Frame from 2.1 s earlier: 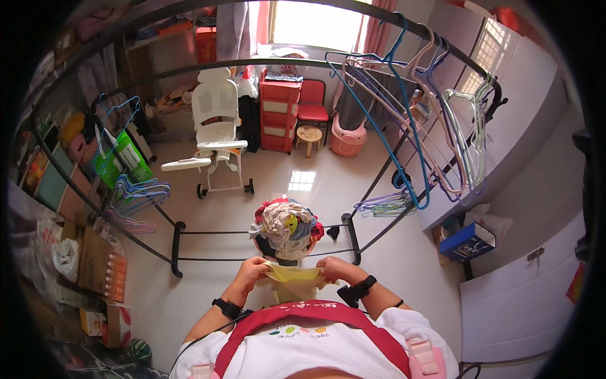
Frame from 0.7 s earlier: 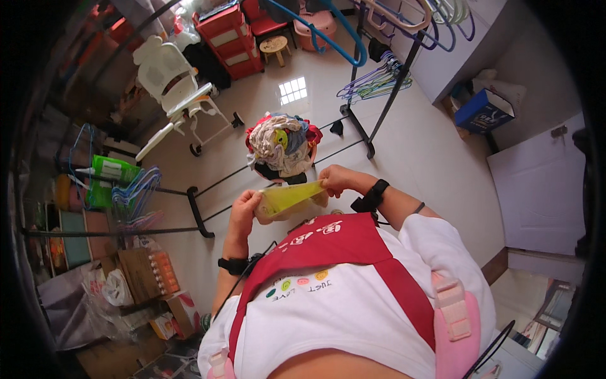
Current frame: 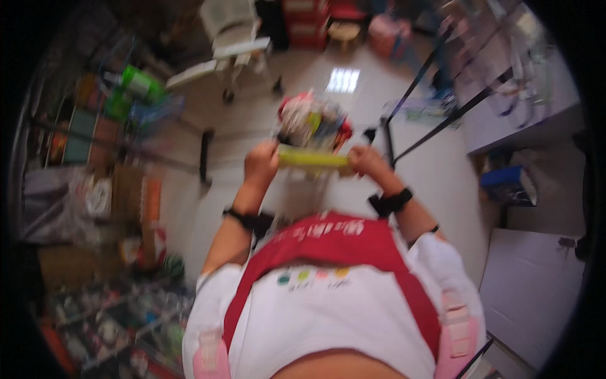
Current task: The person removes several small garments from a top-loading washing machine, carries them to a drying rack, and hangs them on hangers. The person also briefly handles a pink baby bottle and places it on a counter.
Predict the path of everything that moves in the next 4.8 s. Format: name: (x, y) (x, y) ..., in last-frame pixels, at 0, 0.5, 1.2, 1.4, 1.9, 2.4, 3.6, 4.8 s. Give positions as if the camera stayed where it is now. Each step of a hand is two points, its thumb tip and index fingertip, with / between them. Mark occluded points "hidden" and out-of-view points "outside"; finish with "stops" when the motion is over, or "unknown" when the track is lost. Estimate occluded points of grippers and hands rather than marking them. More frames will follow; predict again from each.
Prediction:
small pale yellow shirt: (312, 163) (311, 166) (260, 168) (258, 167) (264, 176) (269, 163) (271, 167) (277, 168)
white plastic hanger: (515, 27) (515, 27) (515, 27) (516, 24) (504, 20) (495, 8) outside outside
purple plastic hanger: (485, 7) (485, 7) (485, 7) (485, 7) (485, 7) (485, 7) outside outside
left hand: (277, 149)/(275, 147) (279, 145)/(278, 145) (261, 150)/(261, 147) (256, 149)/(256, 147) (260, 154)/(260, 152) (269, 149)/(269, 147) (267, 157)/(268, 155) (271, 157)/(271, 157)

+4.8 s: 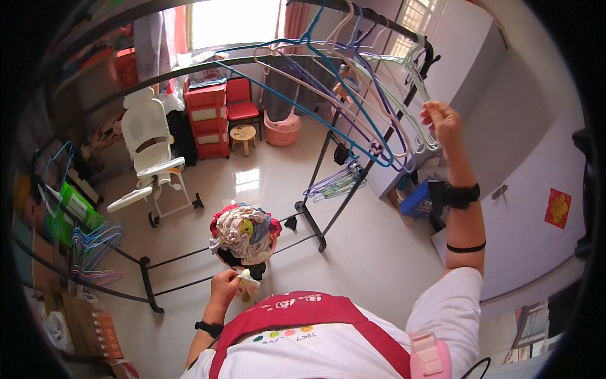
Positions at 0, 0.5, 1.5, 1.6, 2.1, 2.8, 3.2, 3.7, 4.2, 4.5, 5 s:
small pale yellow shirt: (247, 284) (255, 288) (231, 303) (246, 303) (320, 240) (335, 228) (341, 224) (345, 222) (338, 222) (343, 223) (351, 227)
light blue wire hanger: hidden hidden hidden hidden hidden hidden hidden (353, 176) (355, 172) (355, 174) (374, 179)
left hand: (239, 276)/(238, 277) (241, 274)/(240, 274) (225, 295)/(224, 295) (238, 294)/(238, 294) (299, 243)/(298, 243) (316, 225)/(314, 225) (324, 221)/(322, 222) (327, 221)/(325, 222) (325, 222)/(323, 222) (326, 225)/(325, 225) (335, 227)/(333, 227)
right hand: (429, 104)/(423, 108) (452, 112)/(448, 110) (362, 213)/(360, 214) (372, 210)/(370, 211) (371, 184)/(369, 185) (371, 176)/(369, 175) (362, 173)/(359, 174) (360, 177)/(355, 179) (363, 177)/(362, 178) (364, 178)/(361, 179) (376, 177)/(374, 178)

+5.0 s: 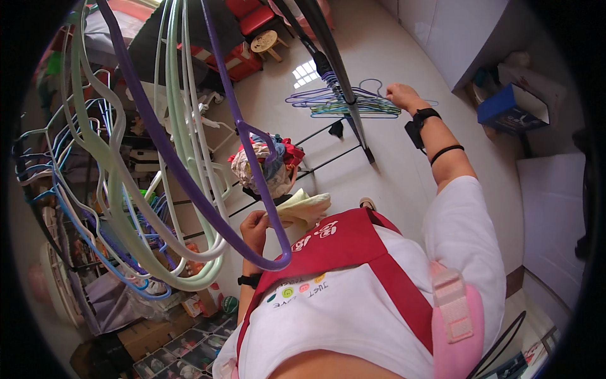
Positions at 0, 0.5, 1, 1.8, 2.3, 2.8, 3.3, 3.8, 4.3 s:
small pale yellow shirt: (302, 208) (294, 209) (266, 221) (239, 252) (250, 244) (246, 238) (295, 206) (309, 197) (330, 184)
light blue wire hanger: (388, 99) (431, 143) (303, 240) (246, 264) (274, 248) (395, 175) (401, 68) (367, 61) (350, 50)
left hand: (268, 215)/(268, 214) (264, 211)/(264, 211) (244, 210)/(242, 207) (221, 238)/(220, 235) (231, 238)/(231, 235) (234, 230)/(234, 229) (256, 215)/(257, 216) (277, 207)/(277, 207) (309, 201)/(309, 202)
right hand: (389, 97)/(389, 96) (443, 147)/(443, 146) (328, 221)/(334, 223) (268, 231)/(272, 230) (306, 213)/(311, 216) (416, 152)/(419, 148) (409, 59)/(406, 60) (363, 49)/(360, 51) (337, 53)/(334, 54)

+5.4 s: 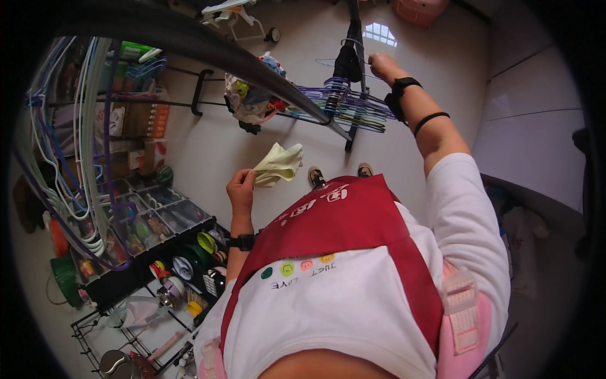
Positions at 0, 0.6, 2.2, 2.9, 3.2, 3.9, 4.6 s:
small pale yellow shirt: (278, 164) (293, 166) (287, 173) (300, 174) (302, 174) (294, 192) (246, 232)
teal wire hanger: hidden hidden (343, 121) (345, 123) (343, 122) (364, 115) (285, 240)
bunch of purple wire hangers: (341, 99) (341, 99) (354, 69) (351, 75) stops
left hand: (253, 171)/(253, 172) (257, 168)/(257, 168) (264, 183)/(265, 183) (269, 181)/(269, 182) (274, 186)/(274, 186) (265, 194)/(265, 193) (229, 224)/(229, 221)
right hand: (373, 64)/(370, 64) (353, 102)/(355, 101) (354, 85)/(347, 77) (352, 121)/(348, 120) (352, 123)/(350, 125) (389, 114)/(390, 113) (308, 241)/(309, 238)

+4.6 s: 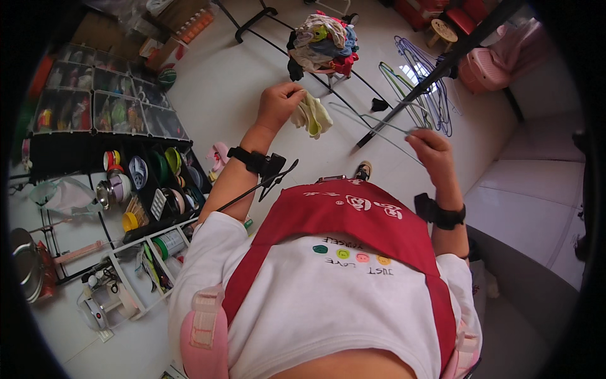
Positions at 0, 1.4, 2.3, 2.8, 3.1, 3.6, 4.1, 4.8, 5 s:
small pale yellow shirt: (312, 114) (225, 114) (165, 68) (164, 60) (170, 56) (175, 48) (186, 51) (180, 45) (181, 41)
teal wire hanger: (383, 131) (215, 76) (150, 43) (163, 49) (166, 46) (176, 39) (202, 33) (185, 28) (180, 31)
left hand: (303, 93)/(302, 93) (211, 79)/(211, 73) (144, 41)/(145, 39) (143, 48)/(144, 46) (148, 47)/(148, 45) (170, 40)/(170, 37) (171, 53)/(171, 44) (164, 43)/(165, 35) (165, 41)/(166, 37)
right hand: (412, 141)/(410, 140) (223, 79)/(224, 78) (190, 60)/(191, 53) (194, 43)/(197, 45) (204, 34)/(205, 36) (189, 32)/(192, 33) (207, 28)/(207, 30) (199, 23)/(200, 25) (199, 17)/(205, 15)

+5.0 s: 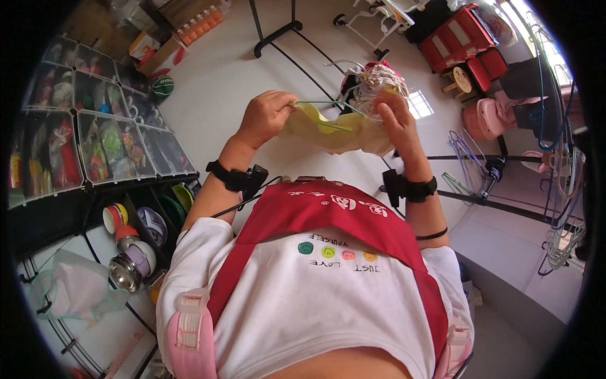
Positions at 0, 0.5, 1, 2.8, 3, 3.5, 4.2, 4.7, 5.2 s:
small pale yellow shirt: (336, 131) (337, 121) (357, 127) outside outside stops
teal wire hanger: (336, 110) (309, 101) (360, 100) hidden hidden hidden hidden hidden hidden
small beige garment: (381, 80) (381, 80) (381, 80) (381, 80) (381, 80) (383, 84) (406, 72) (349, 40) (306, 10)
left hand: (294, 107)/(295, 100) (270, 101)/(270, 95) (314, 96)/(317, 91) (248, 50)/(251, 52) (278, 61)/(279, 61) (275, 91)/(275, 92) (367, 57)/(369, 62) outside outside
right hand: (380, 109)/(379, 100) (406, 126)/(400, 126) (411, 132)/(412, 122) outside (437, 1)/(441, 0) (396, 81)/(400, 83) (438, 38)/(433, 34) (393, 49)/(395, 49) (383, 28)/(384, 23)

